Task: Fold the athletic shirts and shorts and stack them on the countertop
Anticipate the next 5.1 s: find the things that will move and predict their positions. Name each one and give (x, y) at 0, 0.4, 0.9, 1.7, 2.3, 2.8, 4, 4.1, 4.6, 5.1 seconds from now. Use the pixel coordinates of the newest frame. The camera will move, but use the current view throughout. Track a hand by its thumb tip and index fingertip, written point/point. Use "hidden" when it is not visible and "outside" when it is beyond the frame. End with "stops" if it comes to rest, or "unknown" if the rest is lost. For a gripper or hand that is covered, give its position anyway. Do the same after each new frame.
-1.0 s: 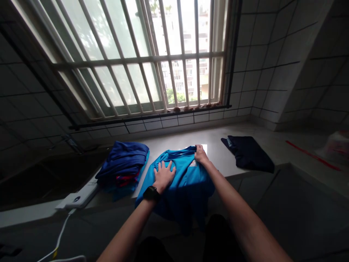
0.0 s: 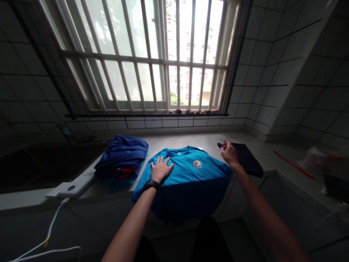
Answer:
left hand: (172, 163)/(168, 157) (172, 163)/(168, 158) (172, 163)/(168, 157) (166, 162)/(163, 156) (153, 170)/(152, 170) (159, 162)/(161, 162) (175, 167)/(173, 160) (175, 166)/(172, 160) (168, 164)/(166, 160) (168, 163)/(167, 160)
right hand: (222, 149)/(221, 147) (189, 162)/(183, 160) unknown

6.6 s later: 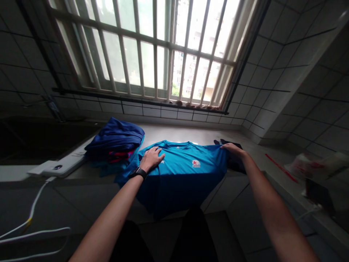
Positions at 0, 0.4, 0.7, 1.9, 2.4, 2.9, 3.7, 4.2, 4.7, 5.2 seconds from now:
left hand: (163, 154)/(161, 150) (163, 154)/(162, 150) (163, 154)/(162, 149) (163, 154)/(162, 150) (164, 153)/(162, 148) (164, 153)/(162, 148) (122, 156)/(124, 157) (157, 162)/(155, 160) (160, 145)/(161, 146) (168, 166)/(165, 155)

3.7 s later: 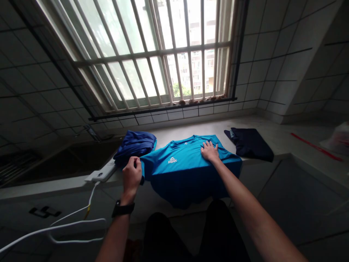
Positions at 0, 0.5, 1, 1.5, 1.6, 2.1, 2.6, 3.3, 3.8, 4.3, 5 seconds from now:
turquoise athletic T-shirt: (190, 169) (194, 168) (195, 167) (195, 167) (195, 167) (196, 168) (196, 167) (194, 167) (193, 166) (186, 149) (189, 158)
left hand: (138, 160)/(141, 160) (168, 161)/(167, 159) (169, 145)/(170, 146) (178, 163)/(175, 154) (178, 161)/(176, 149) (178, 151)/(176, 145) (166, 154)/(167, 153) unknown

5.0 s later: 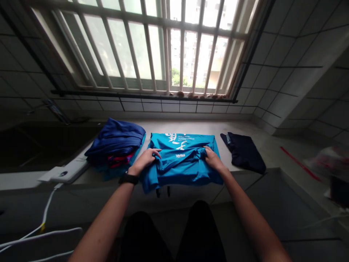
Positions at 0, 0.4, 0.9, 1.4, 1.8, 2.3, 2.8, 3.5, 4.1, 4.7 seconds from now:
turquoise athletic T-shirt: (182, 160) (181, 157) (181, 159) (180, 155) (184, 156) (186, 155) (183, 164) (188, 158) (179, 161) (181, 151)
left hand: (153, 159)/(160, 159) (144, 169)/(150, 169) (156, 166)/(158, 159) (174, 178)/(177, 165) (156, 182)/(166, 167) (152, 178)/(166, 172) (152, 170)/(155, 169) (176, 140)/(175, 140) (148, 160)/(146, 161) (167, 147)/(168, 140)
right hand: (205, 155)/(198, 150) (217, 169)/(211, 165) (207, 165)/(205, 157) unknown

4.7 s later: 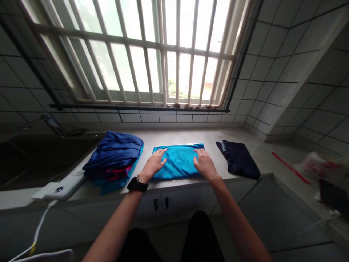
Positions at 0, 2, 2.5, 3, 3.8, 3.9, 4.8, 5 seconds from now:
turquoise athletic T-shirt: (178, 162) (176, 163) (151, 158) (110, 147) (120, 146) (118, 147) stops
left hand: (165, 158)/(166, 150) (163, 164)/(159, 158) (139, 165)/(137, 157) (119, 160)/(111, 159) (116, 151)/(122, 148) unknown
right hand: (195, 157)/(192, 151) (192, 162)/(196, 162) (168, 147)/(169, 142) (115, 141)/(114, 130) (120, 156)/(121, 147) (133, 160)/(132, 150) (186, 163)/(186, 164) (186, 164)/(186, 165)

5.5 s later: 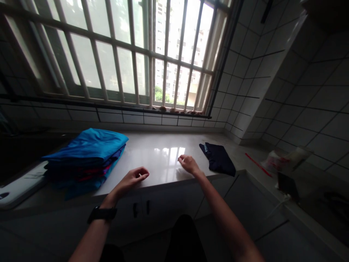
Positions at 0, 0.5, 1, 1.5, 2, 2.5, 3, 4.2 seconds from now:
dark navy shorts: (219, 158) (215, 158) (157, 153) (156, 166) stops
left hand: (151, 175)/(148, 177) (150, 174)/(147, 176) (146, 169)/(145, 163) (142, 165)/(141, 163) (144, 170)/(140, 161) (143, 169)/(141, 167) (143, 169)/(138, 170) (143, 169)/(138, 171)
right hand: (180, 159)/(179, 161) (209, 157)/(207, 152) (183, 151)/(175, 148) (174, 165)/(167, 157) (174, 160)/(172, 161) (178, 159)/(175, 159) (175, 164)/(171, 165) (175, 164)/(172, 167)

